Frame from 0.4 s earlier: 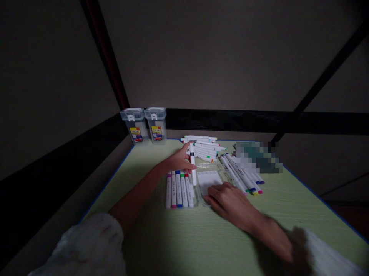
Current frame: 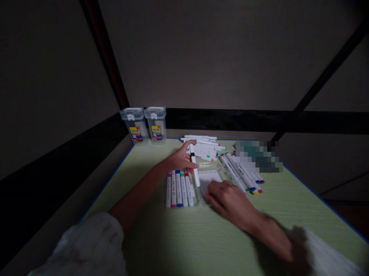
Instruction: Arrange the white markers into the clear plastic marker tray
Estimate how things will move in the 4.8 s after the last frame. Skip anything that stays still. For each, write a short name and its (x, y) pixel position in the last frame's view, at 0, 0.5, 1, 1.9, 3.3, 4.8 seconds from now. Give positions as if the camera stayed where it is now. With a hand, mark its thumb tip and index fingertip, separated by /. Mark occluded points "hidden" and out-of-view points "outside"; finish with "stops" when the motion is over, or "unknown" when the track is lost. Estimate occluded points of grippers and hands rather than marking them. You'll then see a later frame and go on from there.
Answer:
white marker with black band: (194, 165) (198, 169) (200, 173) (201, 171) (197, 181) (193, 185)
left hand: (198, 169)/(197, 145) (204, 172)/(201, 150) (206, 173)/(204, 155) (206, 169)/(206, 157) (195, 162)/(192, 158) (193, 169)/(189, 167)
right hand: (207, 195)/(211, 200) (205, 197)/(194, 186) (204, 199)/(195, 188) (205, 200)/(197, 194) (200, 203)/(198, 190) (197, 203)/(194, 190)

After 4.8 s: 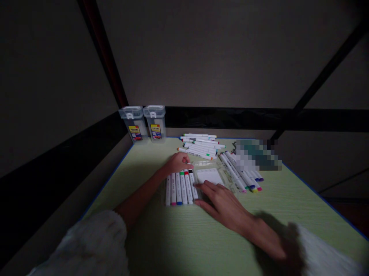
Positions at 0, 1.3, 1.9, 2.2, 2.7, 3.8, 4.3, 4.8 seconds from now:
left hand: (192, 167)/(189, 165) (190, 168)/(187, 165) (191, 168)/(188, 165) (191, 168)/(187, 164) (190, 168)/(187, 165) (191, 168)/(187, 164) (194, 156)/(193, 150) (212, 147)/(208, 136)
right hand: (197, 202)/(194, 189) (200, 205)/(193, 193) (199, 204)/(193, 194) (198, 205)/(192, 196) (199, 204)/(192, 196) (199, 205)/(192, 198) (200, 204)/(194, 198) (203, 201)/(196, 197)

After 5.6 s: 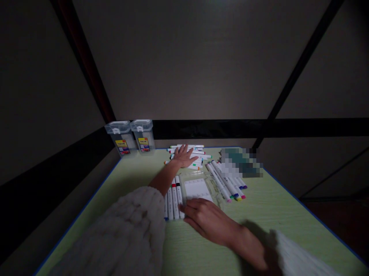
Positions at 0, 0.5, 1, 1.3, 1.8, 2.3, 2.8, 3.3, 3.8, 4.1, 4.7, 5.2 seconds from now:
white marker with orange ends: (187, 167) (187, 167) (187, 167) (187, 167) (187, 167) (187, 167) (187, 167) (174, 169) (172, 170) (170, 169) (167, 162) (162, 162)
pile of white markers: (189, 156) (187, 155) (185, 155) (184, 156) (183, 155) (182, 156) (178, 157) stops
right hand: (185, 219)/(182, 215) (185, 219)/(181, 215) (186, 217)/(180, 213) (187, 216)/(179, 210) (187, 216)/(179, 210) (186, 218)/(182, 217) (184, 219)/(176, 212) (184, 218)/(175, 211) (184, 219)/(175, 210) stops

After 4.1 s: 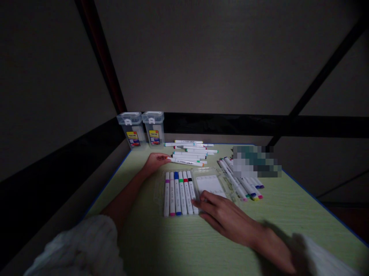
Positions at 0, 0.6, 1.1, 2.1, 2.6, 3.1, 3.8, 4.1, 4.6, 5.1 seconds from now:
white marker with orange ends: (186, 162) (182, 155) (177, 154) (170, 157) (163, 160) (171, 159) (184, 167) (190, 173) (196, 181) (196, 182)
left hand: (171, 161)/(171, 159) (166, 153)/(166, 152) (159, 150)/(162, 149) (157, 148)/(160, 149) (158, 147)/(161, 148) (163, 145)/(167, 146) (174, 147)/(178, 149) (181, 150)/(184, 153) (188, 154)/(191, 157) (189, 156)/(185, 158)
right hand: (203, 215)/(191, 204) (202, 213)/(191, 205) (203, 212)/(190, 203) (201, 213)/(190, 205) (202, 212)/(190, 204) (201, 213)/(189, 204) (209, 204)/(207, 206) (210, 207)/(201, 198) (209, 211)/(199, 198) (206, 211)/(198, 202)

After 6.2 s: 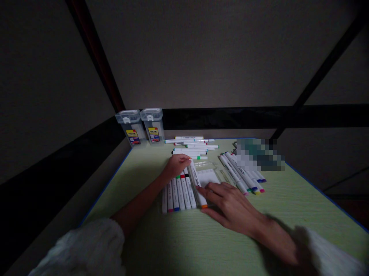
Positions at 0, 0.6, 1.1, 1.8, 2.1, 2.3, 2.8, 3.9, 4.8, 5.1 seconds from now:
white marker with orange ends: (197, 183) (197, 184) (198, 184) (198, 186) (198, 185) (199, 185) (198, 185) (189, 186) (191, 184) (192, 180)
left hand: (190, 162)/(192, 161) (192, 165)/(192, 163) (192, 166)/(192, 163) (193, 166)/(192, 163) (192, 166)/(192, 163) (193, 166)/(192, 163) (193, 166)/(192, 162) (187, 167)/(186, 164) (186, 163)/(186, 160) (186, 158)/(185, 157)
right hand: (203, 209)/(196, 190) (203, 208)/(197, 190) (203, 209)/(197, 190) (203, 211)/(197, 192) (203, 211)/(196, 192) (202, 212)/(196, 192) (203, 210)/(196, 191) (192, 211)/(186, 192) (194, 209)/(189, 192) (198, 204)/(189, 189)

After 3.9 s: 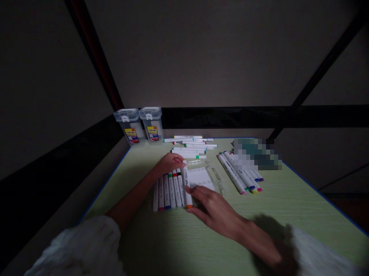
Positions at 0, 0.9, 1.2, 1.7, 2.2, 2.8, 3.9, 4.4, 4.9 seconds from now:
white marker with orange ends: (187, 185) (188, 183) (190, 179) (193, 167) (200, 170) (206, 168) (224, 167) stops
left hand: (185, 166)/(185, 163) (184, 162)/(184, 159) (184, 157)/(183, 156) (180, 150)/(179, 154) (185, 152)/(185, 157) (190, 151)/(194, 153) (184, 157)/(186, 156) stops
right hand: (189, 209)/(184, 191) (191, 207)/(186, 191) (194, 203)/(186, 188) (207, 188)/(200, 184) (210, 184)/(211, 183) (212, 182)/(218, 187) (227, 175)/(235, 181) (228, 177)/(236, 183) (227, 179)/(235, 185)

